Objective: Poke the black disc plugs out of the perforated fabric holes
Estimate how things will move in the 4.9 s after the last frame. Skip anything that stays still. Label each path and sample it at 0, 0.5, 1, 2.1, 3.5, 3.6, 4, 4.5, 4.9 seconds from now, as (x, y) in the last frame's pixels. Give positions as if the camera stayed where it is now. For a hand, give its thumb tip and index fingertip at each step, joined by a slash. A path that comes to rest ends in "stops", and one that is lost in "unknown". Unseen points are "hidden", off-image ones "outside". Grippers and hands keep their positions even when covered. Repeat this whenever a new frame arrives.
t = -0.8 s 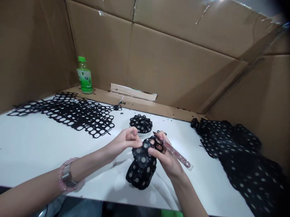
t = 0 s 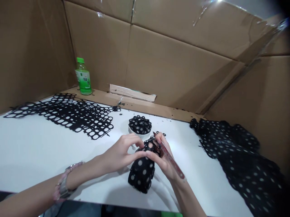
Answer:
black perforated fabric sheet: (142, 167) (148, 164) (152, 169) (136, 171) (144, 176) (144, 176) (144, 180) (131, 185) (126, 181)
pink craft knife: (170, 157) (176, 155) (174, 152) (160, 156) (166, 170) (165, 169) (171, 175) (162, 174) (152, 175)
black disc plug: hidden (130, 123) (138, 116) hidden hidden hidden hidden hidden hidden
left hand: (148, 153)/(143, 152) (130, 118)/(131, 123) (139, 116)/(139, 117) (129, 145)/(126, 146) (143, 118)/(145, 119) (145, 120)/(146, 121) (143, 160)/(146, 148) (127, 154)/(125, 159) (121, 147)/(119, 152)
right hand: (146, 149)/(159, 145) (155, 148)/(164, 144) (156, 147)/(165, 143) (136, 164)/(148, 151) (144, 166)/(153, 157) (144, 166)/(154, 156) (144, 172)/(156, 160) (132, 184)/(150, 164) (126, 179)/(143, 164)

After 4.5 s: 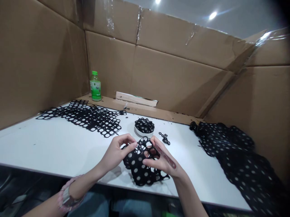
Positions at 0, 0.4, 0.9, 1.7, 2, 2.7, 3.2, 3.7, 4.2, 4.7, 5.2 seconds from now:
black perforated fabric sheet: (141, 163) (138, 162) (140, 161) (148, 163) (148, 162) (142, 160) (142, 165) (148, 160) (152, 161) (155, 159) (146, 160)
pink craft knife: (164, 156) (157, 157) (160, 162) (173, 166) (174, 164) (166, 164) (164, 173) (173, 171) (176, 165) (177, 164) (168, 160)
black disc plug: hidden hidden hidden hidden hidden hidden hidden (134, 131) (145, 114) hidden hidden
left hand: (138, 143)/(136, 147) (132, 138)/(131, 142) (135, 154)/(138, 153) (146, 115)/(145, 115) (148, 113)/(146, 116) (138, 144)/(134, 149) (140, 159)/(144, 159) (131, 127)/(134, 132) (145, 113)/(146, 115) (149, 116)/(150, 118) (143, 149)/(140, 158)
right hand: (143, 162)/(155, 149) (138, 160)/(150, 150) (137, 155)/(144, 144) (155, 160)/(155, 151) (155, 159)/(157, 153) (146, 162)/(156, 152) (143, 160)/(151, 155) (152, 159)/(159, 155) (158, 154)/(162, 151) (157, 153)/(167, 151) (148, 162)/(158, 152)

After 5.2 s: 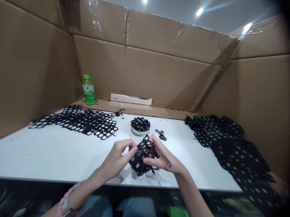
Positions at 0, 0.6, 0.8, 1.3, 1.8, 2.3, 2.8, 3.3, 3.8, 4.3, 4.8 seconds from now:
black perforated fabric sheet: (142, 157) (138, 157) (140, 161) (147, 157) (153, 154) (152, 151) (141, 157) (142, 156) (145, 157) (148, 155) (138, 157)
pink craft knife: (162, 154) (159, 166) (163, 171) (176, 173) (177, 161) (174, 156) (166, 161) (166, 167) (171, 168) (173, 166) (162, 164)
black disc plug: hidden hidden hidden (126, 139) (139, 116) hidden hidden hidden hidden hidden hidden
left hand: (138, 147)/(136, 155) (136, 159)/(135, 156) (136, 163)/(137, 161) (124, 133)/(126, 139) (141, 116)/(142, 117) (146, 147)/(145, 147) (137, 145)/(134, 152) (141, 158)/(142, 159) (133, 117)/(134, 119) (144, 117)/(145, 118) (133, 148)/(132, 152)
right hand: (143, 158)/(152, 148) (134, 159)/(139, 145) (137, 163)/(143, 142) (150, 159)/(156, 140) (157, 152)/(159, 140) (152, 148)/(155, 143) (141, 158)/(150, 148) (139, 160)/(150, 152) (149, 160)/(156, 153) (151, 157)/(158, 152) (137, 163)/(150, 153)

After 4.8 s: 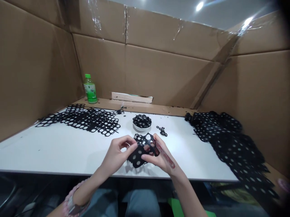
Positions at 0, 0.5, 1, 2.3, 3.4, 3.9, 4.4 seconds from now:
black perforated fabric sheet: (141, 149) (140, 151) (145, 150) (147, 144) (143, 147) (145, 148) (147, 149)
pink craft knife: (164, 155) (165, 157) (174, 161) (171, 155) (163, 162) (167, 160) (170, 158)
black disc plug: hidden hidden hidden hidden hidden (95, 154) (128, 105)
left hand: (137, 142)/(136, 146) (141, 155)/(143, 152) (128, 119)/(131, 124) (143, 148)/(144, 149) (134, 136)/(134, 145) (93, 151)/(94, 157) (127, 105)/(127, 109)
right hand: (142, 155)/(153, 146) (139, 153)/(149, 147) (150, 152)/(159, 146) (150, 148)/(162, 144) (149, 151)/(156, 153) unknown

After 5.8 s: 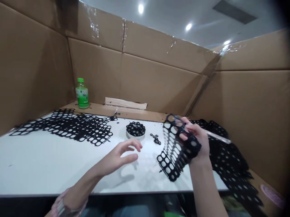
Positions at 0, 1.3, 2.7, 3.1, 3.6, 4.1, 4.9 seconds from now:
black perforated fabric sheet: (177, 146) (128, 175) (122, 178) stops
pink craft knife: (211, 134) (156, 144) (130, 159) (126, 162) (134, 159) (133, 159) (137, 159)
left hand: (139, 155)/(140, 154) (117, 154)/(115, 160) (107, 152)/(106, 158) (106, 153)/(105, 159) (109, 150)/(109, 156) (111, 154)/(109, 160) (116, 155)/(114, 161)
right hand: (186, 125)/(191, 122) (149, 131)/(145, 133) (120, 152)/(119, 160) (116, 155)/(116, 162) (123, 152)/(124, 162) (122, 153)/(122, 162) (126, 152)/(127, 162)

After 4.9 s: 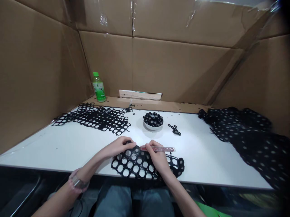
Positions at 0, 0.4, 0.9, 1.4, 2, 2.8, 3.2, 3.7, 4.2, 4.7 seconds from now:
black perforated fabric sheet: (143, 164) (144, 164) (143, 164) (145, 163) (141, 167) (141, 163) (141, 164) (141, 165) (140, 164) (136, 173)
pink craft knife: (158, 149) (162, 150) (161, 150) (163, 150) (164, 153) (163, 151) (162, 152) (158, 153) (165, 151) (169, 152)
left hand: (136, 145)/(134, 150) (138, 147)/(134, 152) (138, 146)/(134, 150) (137, 145)/(134, 149) (138, 151)/(137, 151) (139, 150)/(134, 151) (139, 147)/(134, 149) (139, 148)/(135, 150) (138, 149)/(134, 151) (142, 158)/(140, 155)
right hand: (145, 142)/(148, 151) (147, 144)/(149, 153) (148, 143)/(148, 152) (152, 142)/(152, 150) (154, 143)/(152, 151) (149, 142)/(154, 152) (149, 143)/(153, 152) (144, 146)/(148, 154) (154, 143)/(159, 153) (160, 141)/(160, 149)

